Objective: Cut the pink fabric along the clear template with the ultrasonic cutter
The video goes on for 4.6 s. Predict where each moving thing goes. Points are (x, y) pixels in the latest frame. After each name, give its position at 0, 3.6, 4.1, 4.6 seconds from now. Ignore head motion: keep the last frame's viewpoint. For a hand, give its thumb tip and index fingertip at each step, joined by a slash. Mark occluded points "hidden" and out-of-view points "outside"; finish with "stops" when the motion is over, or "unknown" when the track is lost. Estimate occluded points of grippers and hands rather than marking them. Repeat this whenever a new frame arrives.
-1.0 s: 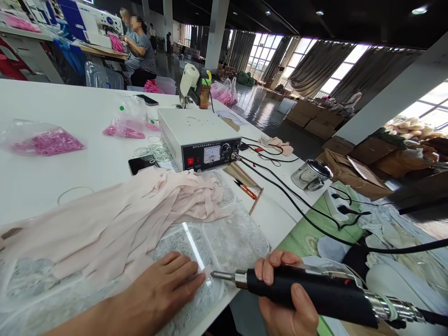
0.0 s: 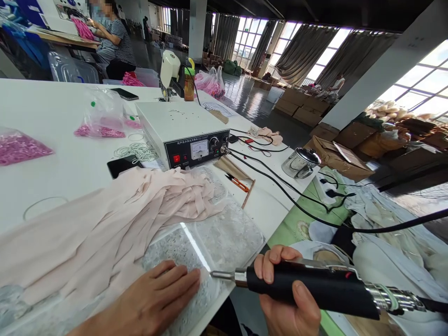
black handheld ultrasonic cutter: (311, 286) (321, 293) (323, 288) (317, 288)
pale pink fabric panel: (154, 308) hidden (159, 296) hidden
right hand: (300, 278)/(283, 260) (293, 283)/(281, 269) (297, 281)/(284, 265) (291, 280)/(280, 267)

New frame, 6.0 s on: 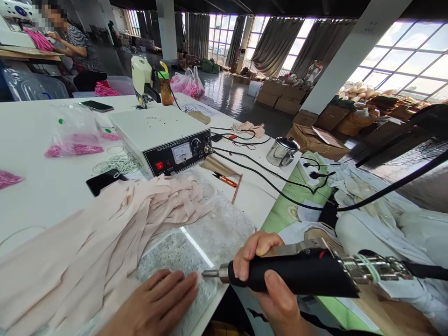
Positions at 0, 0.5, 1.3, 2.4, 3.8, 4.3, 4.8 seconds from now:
black handheld ultrasonic cutter: (297, 273) (294, 270) (271, 290) (271, 284) (287, 297) (283, 304) (289, 299)
pale pink fabric panel: (150, 313) (145, 324) outside outside outside stops
left hand: (170, 307)/(201, 288) (151, 319)/(191, 305) (157, 335)/(190, 311) (152, 334)/(189, 312) (147, 327)/(188, 312) (151, 326)/(189, 311) (153, 326)/(189, 311)
right hand: (268, 270)/(259, 256) (264, 269)/(256, 256) (245, 288)/(238, 272) (242, 286)/(237, 267) (258, 291)/(249, 274) (250, 305)/(241, 282) (256, 299)/(247, 279)

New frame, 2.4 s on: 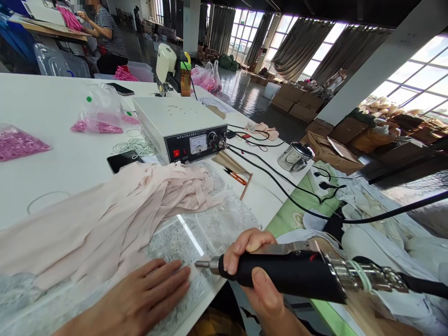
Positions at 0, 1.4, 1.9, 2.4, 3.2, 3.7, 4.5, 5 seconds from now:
black handheld ultrasonic cutter: (284, 272) (301, 284) (296, 290) (302, 287) (300, 265) (297, 253) (294, 241) (293, 238)
pale pink fabric panel: (140, 306) (141, 314) (139, 314) (139, 315) (135, 323) (147, 300) (141, 291) (142, 288)
left hand: (160, 301)/(193, 289) (155, 295)/(192, 289) (158, 295)/(193, 288) (160, 294)/(193, 288) (176, 273)/(192, 263) (181, 269)/(205, 254) (176, 286)/(202, 258) (180, 280)/(193, 264)
right hand: (255, 269)/(250, 253) (273, 276)/(263, 260) (263, 286)/(255, 266) (270, 282)/(260, 265) (260, 253)/(262, 240) (257, 243)/(261, 229) (262, 234)/(261, 224) (265, 232)/(262, 222)

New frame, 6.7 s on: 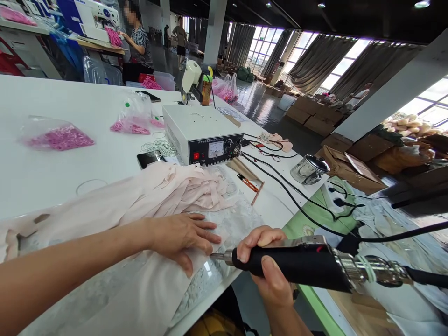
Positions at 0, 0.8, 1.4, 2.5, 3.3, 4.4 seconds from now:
black handheld ultrasonic cutter: (294, 264) (286, 274) (281, 279) (300, 271) (301, 261) (299, 258)
pale pink fabric panel: (155, 286) (151, 293) (151, 294) (153, 287) (153, 290) (142, 305)
left hand: (194, 282)/(212, 265) (196, 285)/(208, 267) (190, 279)/(207, 263) (189, 274)/(199, 259) (191, 280)/(190, 279) (198, 285)/(194, 281)
right hand: (265, 256)/(261, 248) (258, 265)/(253, 258) (257, 272)/(250, 261) (268, 257)/(269, 245) (270, 246)/(271, 237) (269, 243)/(269, 233)

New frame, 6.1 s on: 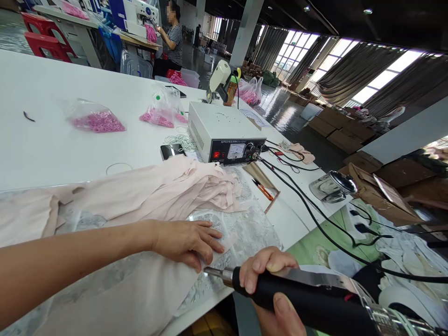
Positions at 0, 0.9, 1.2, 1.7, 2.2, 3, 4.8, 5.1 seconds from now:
black handheld ultrasonic cutter: (301, 299) (342, 295) (327, 274) (323, 258) (304, 241) (311, 245) (296, 247) (284, 241)
pale pink fabric panel: (143, 293) (168, 297) (172, 271) (193, 273) (195, 272) (199, 269) (186, 256) (175, 261)
left hand: (198, 273)/(205, 275) (201, 262)/(210, 270) (177, 294)/(199, 283) (185, 283)/(205, 262) unknown
right hand: (282, 291)/(271, 272) (316, 282)/(307, 264) (307, 269)/(296, 251) (307, 253)/(298, 239) (291, 238)/(281, 227) (299, 241)/(288, 230) (283, 243)/(276, 229) (271, 236)/(266, 225)

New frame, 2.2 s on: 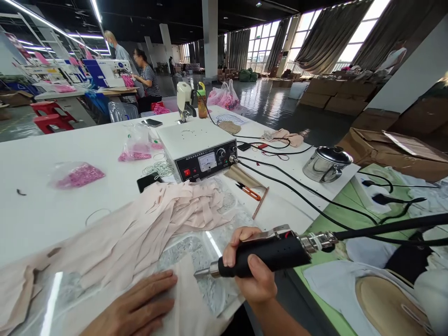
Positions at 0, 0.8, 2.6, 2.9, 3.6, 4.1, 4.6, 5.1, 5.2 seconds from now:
black handheld ultrasonic cutter: (267, 255) (276, 258) (255, 267) (242, 263) (240, 260) (238, 259) (233, 260) (229, 263) (237, 260)
pale pink fabric panel: (171, 316) (173, 313) (159, 300) (146, 309) stops
right hand: (252, 256)/(244, 243) (261, 257)/(251, 244) (243, 264)/(235, 248) (230, 259)/(225, 246) (228, 256)/(223, 244) (226, 255)/(222, 245) (220, 254)/(218, 247) (213, 254)/(212, 250) (224, 253)/(220, 245)

